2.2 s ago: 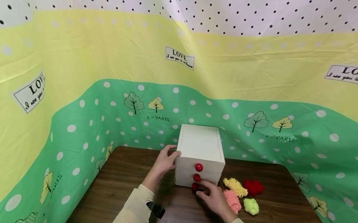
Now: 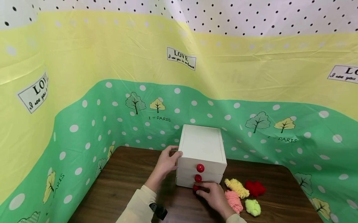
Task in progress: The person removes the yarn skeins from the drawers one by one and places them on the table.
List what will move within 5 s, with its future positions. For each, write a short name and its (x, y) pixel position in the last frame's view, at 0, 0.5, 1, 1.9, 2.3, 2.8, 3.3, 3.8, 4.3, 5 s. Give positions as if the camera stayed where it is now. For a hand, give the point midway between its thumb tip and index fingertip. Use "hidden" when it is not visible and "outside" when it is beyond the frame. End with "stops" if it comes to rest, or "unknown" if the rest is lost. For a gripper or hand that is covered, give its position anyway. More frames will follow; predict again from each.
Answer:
white bottom drawer with red knob: (196, 185) (196, 189) (197, 194) (196, 201) stops
right hand: (200, 190) (200, 195) (200, 203) (200, 214) (200, 217) (203, 215) (204, 208) (208, 199) (204, 200) (201, 200)

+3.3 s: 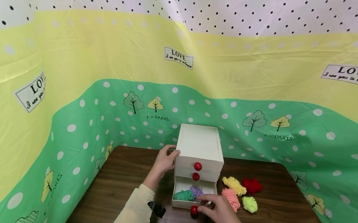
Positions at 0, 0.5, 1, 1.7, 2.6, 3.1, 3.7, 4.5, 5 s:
purple yarn skein: (197, 193) (197, 193) (199, 194) (198, 194) (198, 194) (202, 194) (214, 191) (228, 199) (229, 208)
right hand: (202, 206) (205, 196) (202, 198) (199, 198) (203, 195) (207, 192) (220, 188) (235, 197) (237, 208)

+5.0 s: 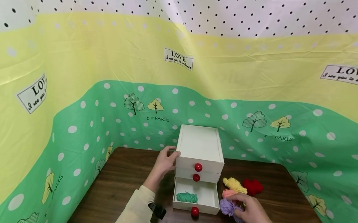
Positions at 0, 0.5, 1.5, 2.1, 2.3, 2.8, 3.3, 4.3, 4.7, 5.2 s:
purple yarn skein: (230, 209) (231, 214) (227, 215) (236, 219) stops
right hand: (238, 209) (238, 215) (239, 214) (233, 203) (227, 200) (214, 199) (206, 197) (196, 197) (194, 198) (194, 201)

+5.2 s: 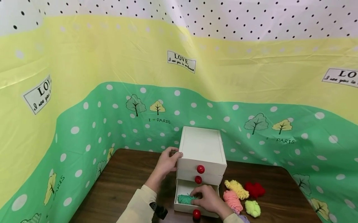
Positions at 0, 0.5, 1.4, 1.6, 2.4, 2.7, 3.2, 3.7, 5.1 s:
teal green yarn skein: (187, 199) (188, 200) (194, 199) (196, 199) (211, 196) (217, 197) (231, 199) (239, 204) hidden
right hand: (195, 203) (198, 201) (204, 200) (206, 199) (223, 196) (229, 197) (243, 198) (253, 204) unknown

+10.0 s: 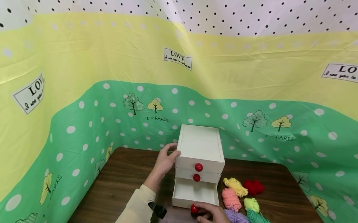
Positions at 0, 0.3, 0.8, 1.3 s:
white bottom drawer with red knob: (195, 199) (195, 198) (196, 194) (196, 190)
right hand: (201, 213) (200, 211) (200, 205) (200, 199)

